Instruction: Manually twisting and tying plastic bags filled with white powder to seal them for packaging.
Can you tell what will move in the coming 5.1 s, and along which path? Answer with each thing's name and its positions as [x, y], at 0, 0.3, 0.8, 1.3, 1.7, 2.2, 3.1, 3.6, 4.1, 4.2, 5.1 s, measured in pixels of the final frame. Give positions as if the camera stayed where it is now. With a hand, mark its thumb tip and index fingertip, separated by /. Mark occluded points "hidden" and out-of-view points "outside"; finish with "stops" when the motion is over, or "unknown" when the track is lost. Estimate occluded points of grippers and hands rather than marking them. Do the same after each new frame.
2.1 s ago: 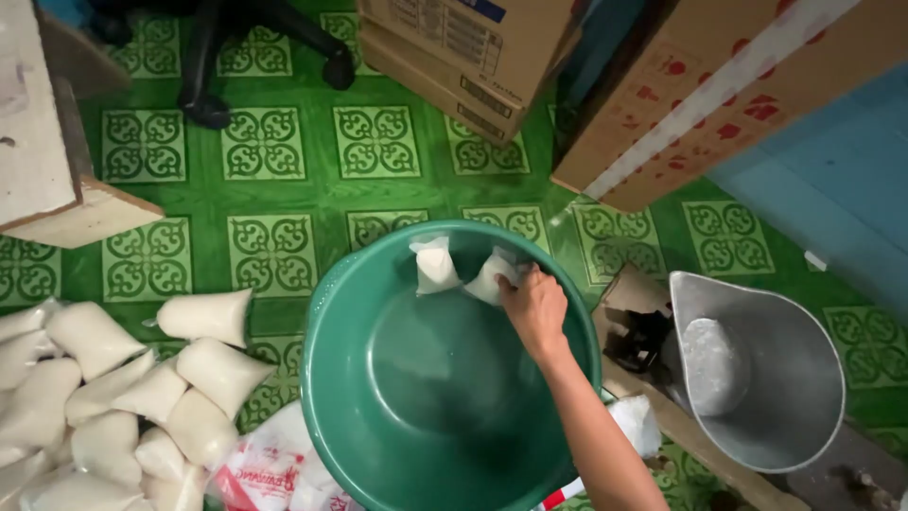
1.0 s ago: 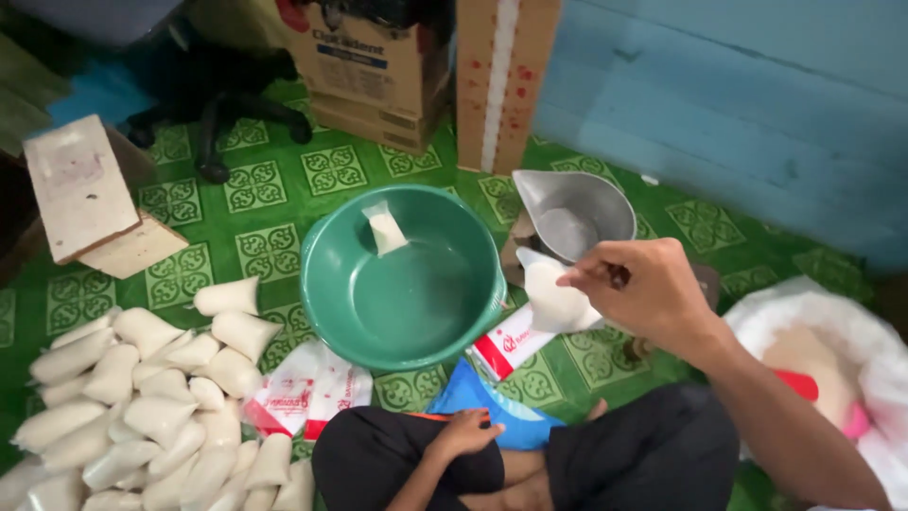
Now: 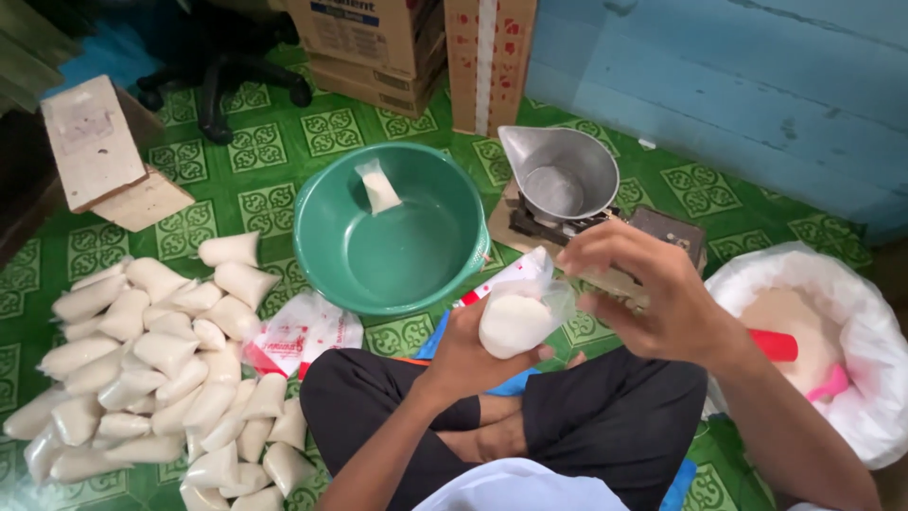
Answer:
small clear plastic bag of white powder: [516, 322] [511, 337] [516, 354] [497, 371] [504, 388] [522, 425] [507, 341] [477, 369] [462, 369] [471, 370] [467, 432]
left hand: [546, 355]/[526, 309] [541, 368]/[528, 318] [547, 374]/[536, 343] [533, 385]/[517, 371] [539, 406]/[520, 392] [553, 450]/[544, 405] [523, 398]/[481, 304] [510, 398]/[499, 352] [498, 392]/[480, 355] [499, 390]/[480, 360] [502, 450]/[478, 418]
right hand: [569, 294]/[559, 277] [563, 332]/[560, 332] [572, 332]/[572, 345] [485, 347]/[524, 334] [491, 347]/[548, 358] [530, 391]/[589, 381] [495, 348]/[473, 341] [514, 331]/[494, 331] [493, 337]/[486, 327] [472, 377]/[475, 320] [456, 417]/[502, 384]

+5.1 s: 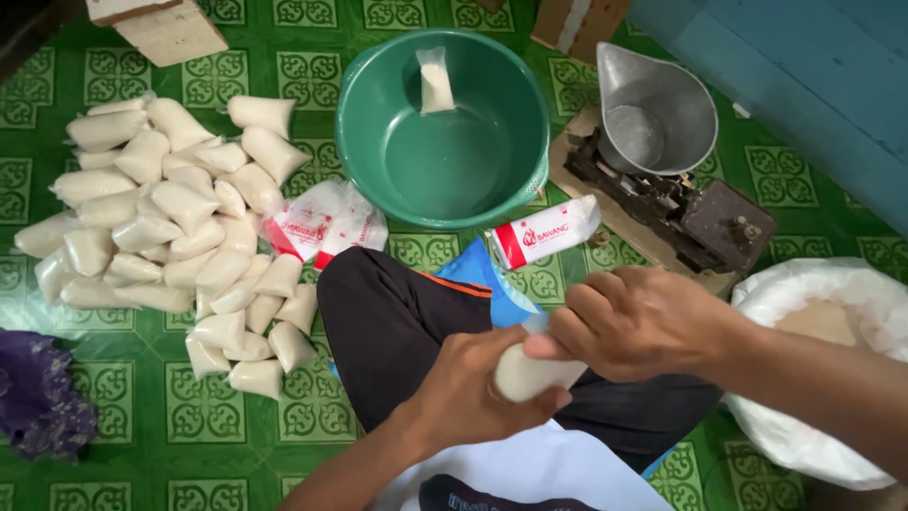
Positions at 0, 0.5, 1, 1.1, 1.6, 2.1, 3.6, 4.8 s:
small clear plastic bag of white powder: [532, 369] [442, 342] [361, 294] [350, 300] [334, 303] [359, 295] hidden [381, 350]
left hand: [563, 396]/[540, 356] [483, 360]/[466, 336] [344, 287]/[344, 288] [334, 285]/[335, 286] [321, 298]/[319, 296] [366, 305]/[346, 273] [357, 328]/[351, 310] [343, 352]/[331, 371]
right hand: [530, 352]/[589, 330] [422, 344]/[482, 318] [350, 288]/[387, 269] [350, 287]/[378, 271] [363, 285]/[351, 285] [352, 284]/[347, 290] [381, 310]/[389, 300] [418, 327]/[415, 326]

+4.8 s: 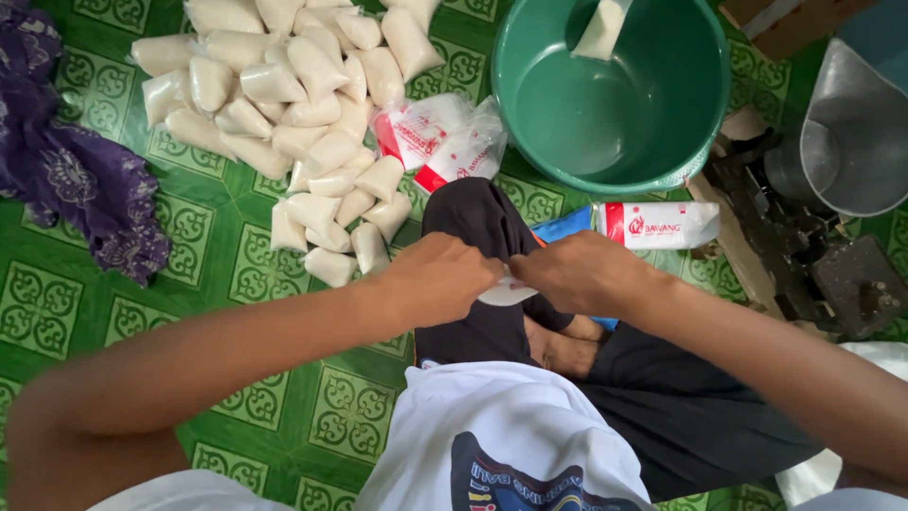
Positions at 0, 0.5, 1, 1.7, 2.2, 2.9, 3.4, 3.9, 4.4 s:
small clear plastic bag of white powder: [505, 288] [496, 248] [494, 248] [515, 276] [535, 285] [569, 267] [750, 244] outside [890, 371]
left hand: [473, 277]/[458, 292] [470, 237]/[464, 251] [466, 235]/[463, 256] [504, 267]/[494, 296] [539, 271]/[542, 300] [582, 279]/[578, 302] [759, 251]/[721, 272] outside [856, 362]/[807, 329]
right hand: [543, 278]/[537, 275] [519, 256]/[528, 254] [516, 235]/[527, 253] [516, 269]/[542, 288] [542, 272]/[558, 297] [586, 288]/[577, 308] [733, 282]/[742, 283] [824, 321]/[804, 338] outside

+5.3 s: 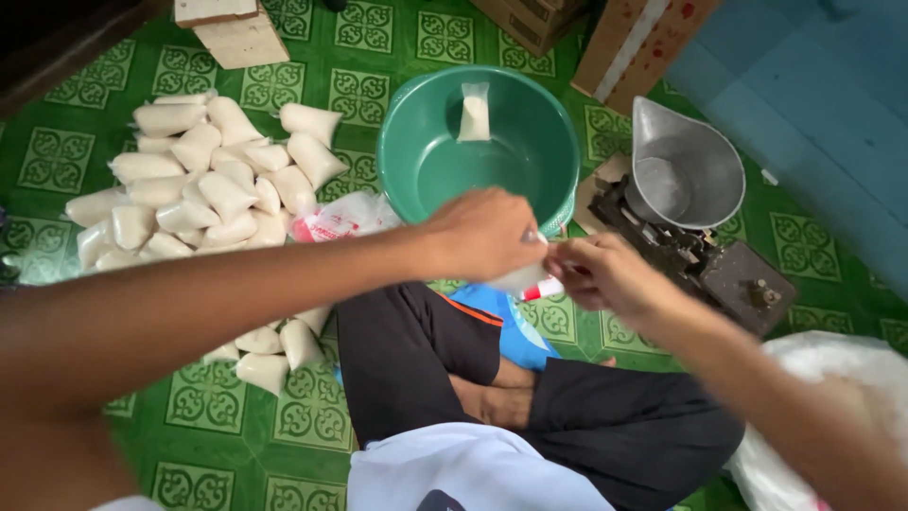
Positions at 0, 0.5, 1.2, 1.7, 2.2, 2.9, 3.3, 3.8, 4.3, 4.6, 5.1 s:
small clear plastic bag of white powder: [522, 271] [610, 387] [394, 291] [372, 292] [370, 296] [366, 296] [364, 296] [370, 298] [364, 294] [364, 294] [368, 301]
left hand: [542, 252]/[510, 267] [561, 322]/[546, 305] [375, 280]/[378, 304] [355, 276]/[371, 292] [361, 286]/[363, 282] [369, 284]/[360, 263] [374, 290]/[357, 263] [372, 293]/[356, 273] [366, 289]/[355, 290] [361, 291]/[362, 280] [376, 296]/[372, 294]
right hand: [553, 256]/[561, 281] [552, 280]/[548, 291] [409, 277]/[426, 290] [394, 272]/[397, 293] [388, 283]/[388, 276] [382, 283]/[381, 277] [379, 285]/[376, 279] [383, 273]/[373, 283] [372, 281]/[373, 287] [371, 290]/[381, 298] [374, 289]/[380, 296]

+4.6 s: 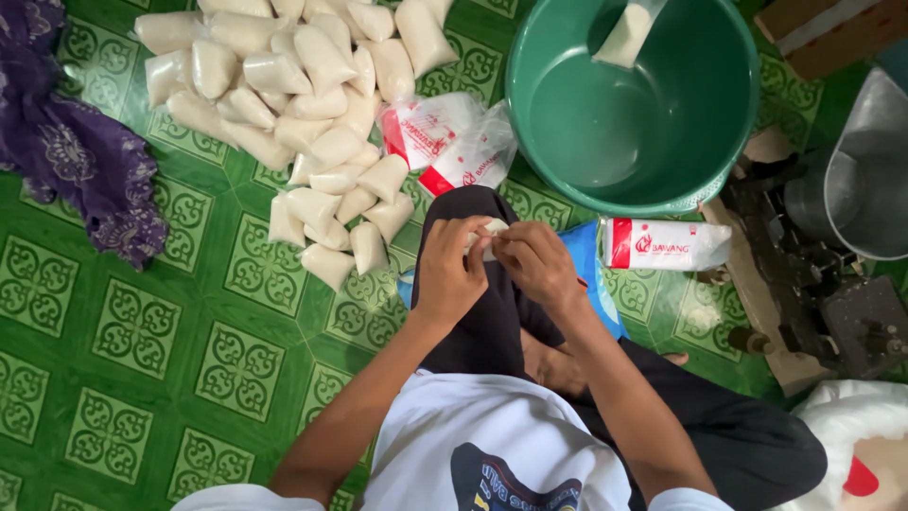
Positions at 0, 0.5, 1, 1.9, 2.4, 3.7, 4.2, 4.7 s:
small clear plastic bag of white powder: [487, 237] [487, 244] [485, 238] [492, 243] [495, 248] stops
left hand: [485, 233]/[490, 222] [493, 239]/[490, 237] [469, 227]/[465, 232] [496, 235]/[483, 243] [481, 237]/[480, 259] [499, 241]/[488, 217] [497, 249]/[487, 210] [495, 243]/[486, 182]
right hand: [494, 234]/[504, 246] [500, 234]/[506, 245] [514, 232]/[511, 243] [502, 240]/[510, 246] [512, 233]/[525, 241] [498, 236]/[499, 230] [505, 230]/[504, 230] [498, 235]/[500, 228]

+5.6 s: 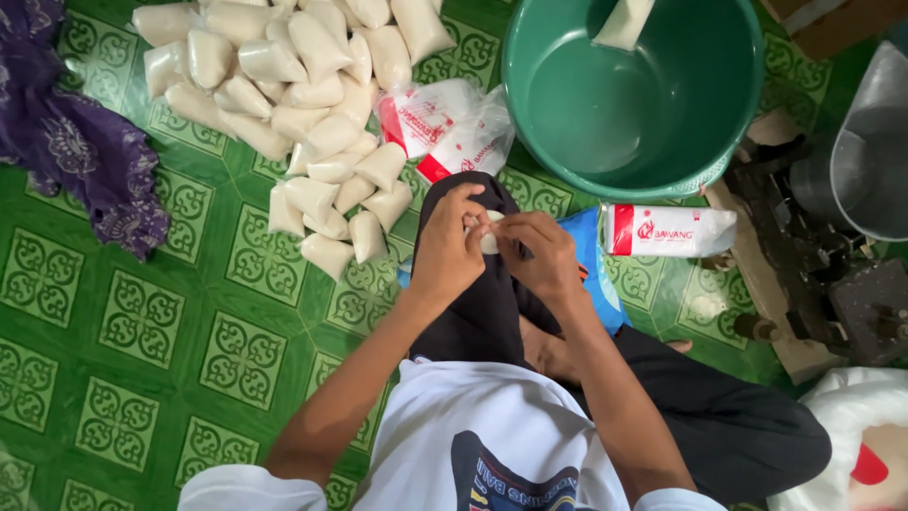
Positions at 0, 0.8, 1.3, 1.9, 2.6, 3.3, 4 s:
small clear plastic bag of white powder: [487, 233] [490, 234] [487, 231] [484, 234] [494, 229] [537, 244] [366, 192]
left hand: [482, 225]/[482, 190] [487, 230]/[482, 231] [474, 225]/[474, 218] [491, 223]/[484, 215] [437, 192]/[439, 193] [414, 265]/[414, 273] [424, 279]/[419, 264]
right hand: [501, 224]/[498, 230] [489, 234]/[500, 248] [498, 225]/[497, 233] [495, 235]/[497, 235] [486, 246]/[510, 214] [552, 230]/[514, 212] [344, 211]/[382, 161]

